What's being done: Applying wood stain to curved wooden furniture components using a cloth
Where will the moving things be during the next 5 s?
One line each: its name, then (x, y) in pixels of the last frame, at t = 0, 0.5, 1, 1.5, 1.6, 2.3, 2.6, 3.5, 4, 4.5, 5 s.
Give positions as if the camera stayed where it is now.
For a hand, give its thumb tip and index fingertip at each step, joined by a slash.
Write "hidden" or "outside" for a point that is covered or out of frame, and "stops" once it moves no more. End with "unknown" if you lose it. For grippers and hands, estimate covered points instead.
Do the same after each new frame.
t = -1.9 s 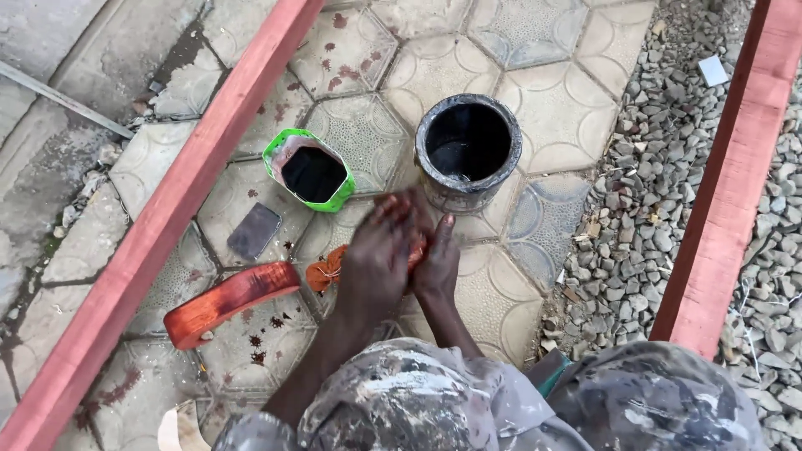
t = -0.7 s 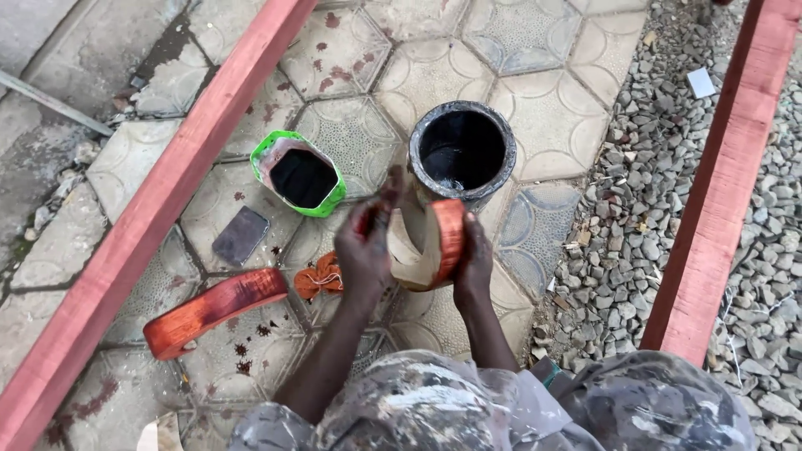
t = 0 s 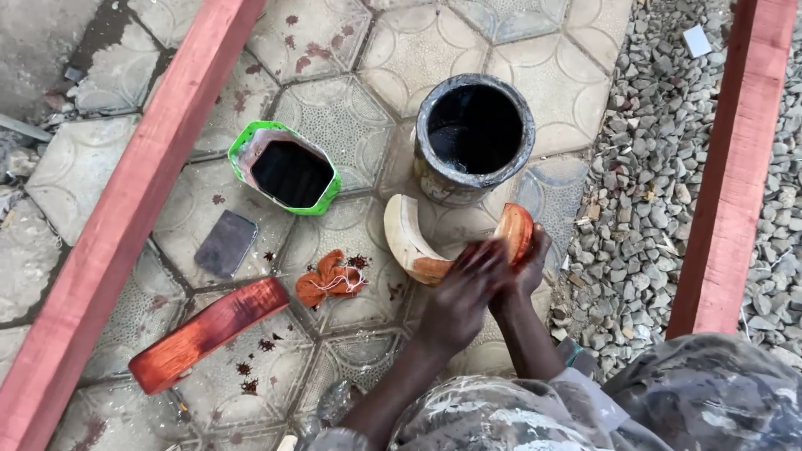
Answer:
curved wooden piece, stained red-orange: (459, 268) (479, 269) (470, 277) (480, 285) (478, 285) (478, 281) (470, 271) (453, 282) (454, 277) (459, 278) (453, 246)
dark stain-soaked cloth pad: (486, 257) (463, 266) (407, 245) (424, 256) (419, 232) (414, 199) (437, 285) (481, 275) (372, 282) (400, 247) (377, 257)
left hand: (500, 282)/(509, 263) (477, 291)/(478, 272) (403, 265)/(402, 248) (427, 273)/(422, 254) (425, 248)/(420, 232) (412, 221)/(409, 207) (439, 320)/(445, 284) (455, 299)/(479, 278) (376, 304)/(371, 281) (413, 268)/(412, 245) (382, 262)/(387, 261)
right hand: (543, 228)/(526, 233) (548, 233)/(530, 240) (559, 239)/(533, 246) (561, 245)/(529, 249) (563, 248)/(531, 251) (551, 258)/(533, 250) (533, 260)/(518, 255) (528, 254)/(510, 245) (531, 251)/(511, 242) (507, 248)/(493, 256) (499, 224)/(484, 242)

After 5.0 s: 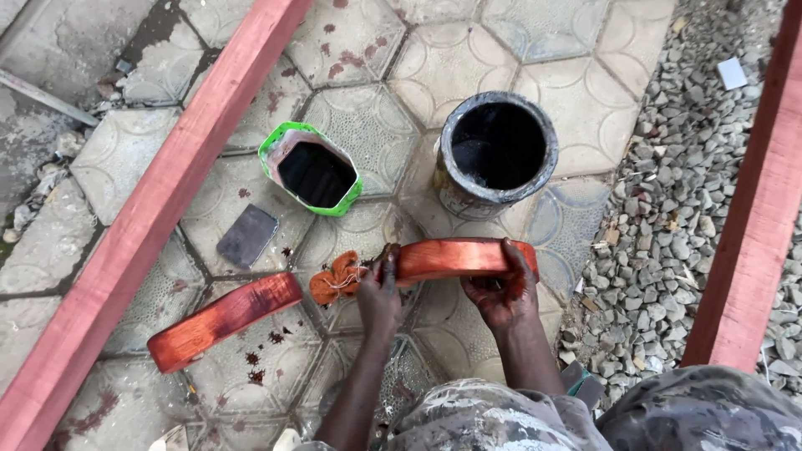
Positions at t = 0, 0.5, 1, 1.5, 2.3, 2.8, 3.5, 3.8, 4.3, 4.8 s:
curved wooden piece, stained red-orange: (464, 258) (471, 269) (465, 267) (492, 270) (463, 280) (417, 292) (454, 270) (465, 288) (482, 294) (500, 323)
dark stain-soaked cloth pad: (387, 263) (437, 273) (541, 270) (482, 268) (452, 289) (393, 203) (396, 350) (349, 313) (396, 280) (408, 282)
left hand: (392, 268)/(397, 267) (450, 301)/(453, 274) (548, 300)/(557, 274) (478, 294)/(486, 263) (451, 322)/(470, 293) (386, 223)/(387, 206) (384, 378)/(385, 356) (340, 331)/(343, 318) (387, 290)/(382, 277) (410, 295)/(405, 276)
right hand: (510, 240)/(495, 257) (516, 256)/(496, 257) (539, 285)/(500, 260) (551, 284)/(504, 255) (496, 253)/(453, 254) (426, 273)/(412, 260) (471, 249)/(450, 238) (518, 247)/(487, 233) (535, 271)/(512, 253) (550, 262)/(536, 281)

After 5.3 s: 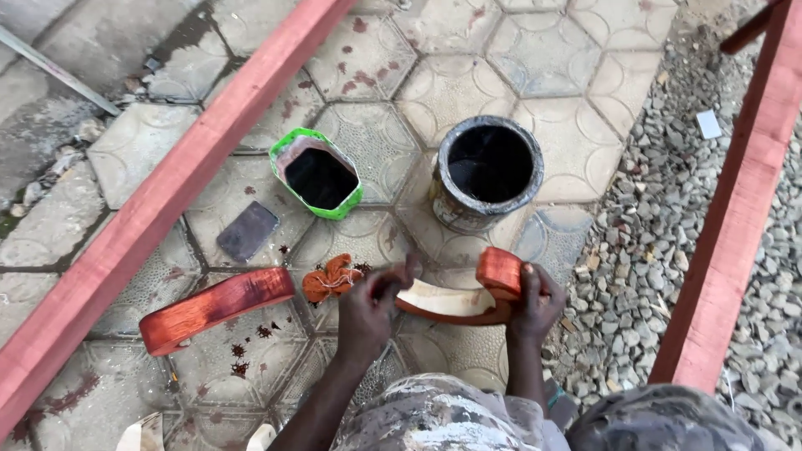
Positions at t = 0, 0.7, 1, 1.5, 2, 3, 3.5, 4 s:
curved wooden piece, stained red-orange: (466, 304) (482, 297) (489, 289) (475, 301) (483, 291) (481, 298) (481, 304) (466, 298)
dark stain-soaked cloth pad: (401, 276) (416, 257) (503, 238) (439, 300) (496, 290) (526, 243) (510, 242) (401, 250)
left hand: (403, 292)/(407, 280) (415, 277)/(415, 253) (498, 275)/(518, 247) (436, 323)/(456, 289) (483, 311)/(503, 297) (512, 264)/(527, 252) (510, 266)/(520, 252) (390, 266)/(396, 256)
right hand: (525, 263)/(514, 285) (525, 240)/(510, 241) (534, 245)/(512, 240) (543, 263)/(523, 255) (548, 262)/(527, 258) (544, 265)/(524, 262) (543, 263)/(527, 265) (542, 288)/(516, 277)

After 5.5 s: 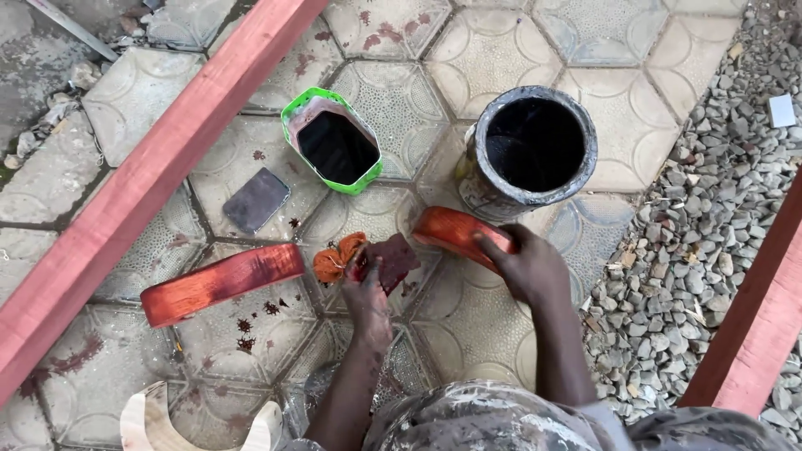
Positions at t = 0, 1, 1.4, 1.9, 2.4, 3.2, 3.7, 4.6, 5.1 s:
curved wooden piece, stained red-orange: (466, 238) (488, 253) (465, 292) (455, 273) (253, 326) (197, 359) (223, 358) stops
curved wooden piece, initially pale: (169, 441) (169, 441) (169, 441) (169, 441) (169, 441) (169, 441) (169, 441) outside outside
dark stain-soaked cloth pad: (392, 262) (494, 258) (431, 199) (423, 310) outside outside outside hidden hidden
left hand: (381, 257)/(372, 250) (487, 290)/(504, 267) (426, 232)/(448, 199) (415, 328)/(429, 296) outside outside outside (188, 442)/outside outside
right hand: (479, 244)/(499, 235) (508, 229)/(478, 239) (486, 232)/(465, 232) (472, 241)/(454, 236) (296, 311)/(270, 314) (207, 373)/(215, 383) (225, 395)/(227, 416) (285, 395)/(285, 400) (371, 363)/(358, 370)

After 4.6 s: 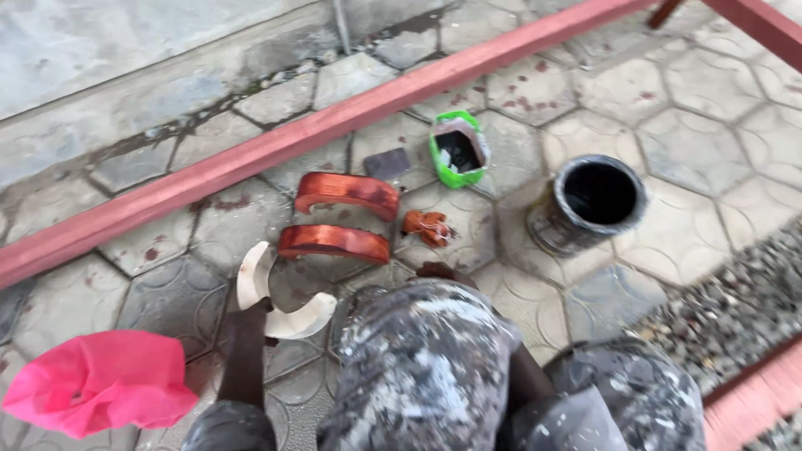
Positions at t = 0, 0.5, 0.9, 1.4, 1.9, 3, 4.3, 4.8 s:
curved wooden piece, stained red-orange: (335, 242) (335, 242) (335, 242) (335, 242) (335, 242) (335, 301) (395, 226) (395, 226)
curved wooden piece, initially pale: (273, 318) (263, 262) (545, 179) (523, 254) (483, 244) (491, 253) (503, 240) (503, 256)
dark stain-soaked cloth pad: hidden hidden hidden (465, 254) hidden hidden (478, 155) (468, 160)
left hand: (274, 303)/(246, 317) (268, 305)/(264, 282) (530, 214)/(507, 178) (456, 249)/(456, 242) (312, 337)/(328, 366) (318, 274)/(303, 304) (473, 164)/(471, 144) (481, 165)/(471, 157)
right hand: (376, 283)/(368, 293) (457, 273)/(441, 280) (544, 203)/(529, 207) (523, 235)/(524, 247) (473, 254)/(493, 243) (359, 312)/(348, 291) (483, 236)/(490, 208) (493, 244)/(532, 222)

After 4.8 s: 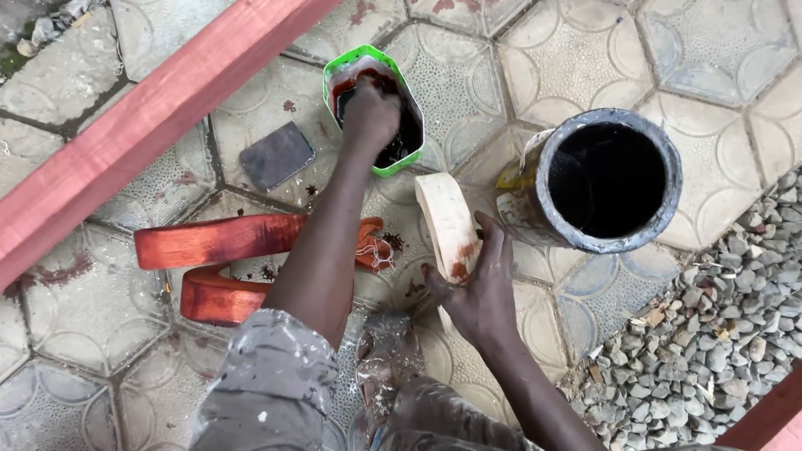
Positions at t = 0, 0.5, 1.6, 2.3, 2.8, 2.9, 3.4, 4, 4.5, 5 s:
curved wooden piece, initially pale: (449, 238) (463, 247) (473, 255) (468, 250) (465, 247) (466, 242) (490, 240) (484, 240) (466, 253) (437, 257)
dark stain-soaked cloth pad: (373, 98) (368, 98) (490, 266) (485, 262) (423, 201) (436, 210) (463, 194) (464, 202) (475, 249) (420, 187)
left hand: (394, 103)/(378, 89) (376, 101)/(376, 105) (487, 282)/(503, 276) (490, 296)/(492, 284) (432, 212)/(424, 218) (441, 221)/(435, 226) (466, 206)/(466, 207) (478, 218)/(472, 209) (474, 281)/(482, 262) (416, 203)/(413, 190)
right hand: (427, 272)/(478, 220) (447, 285)/(475, 246) (478, 305)/(499, 255) (482, 304)/(496, 257) (478, 301)/(500, 247) (472, 292)/(505, 238) (510, 317)/(537, 255) (500, 317)/(524, 260) (476, 312)/(496, 258) (454, 317)/(486, 254)

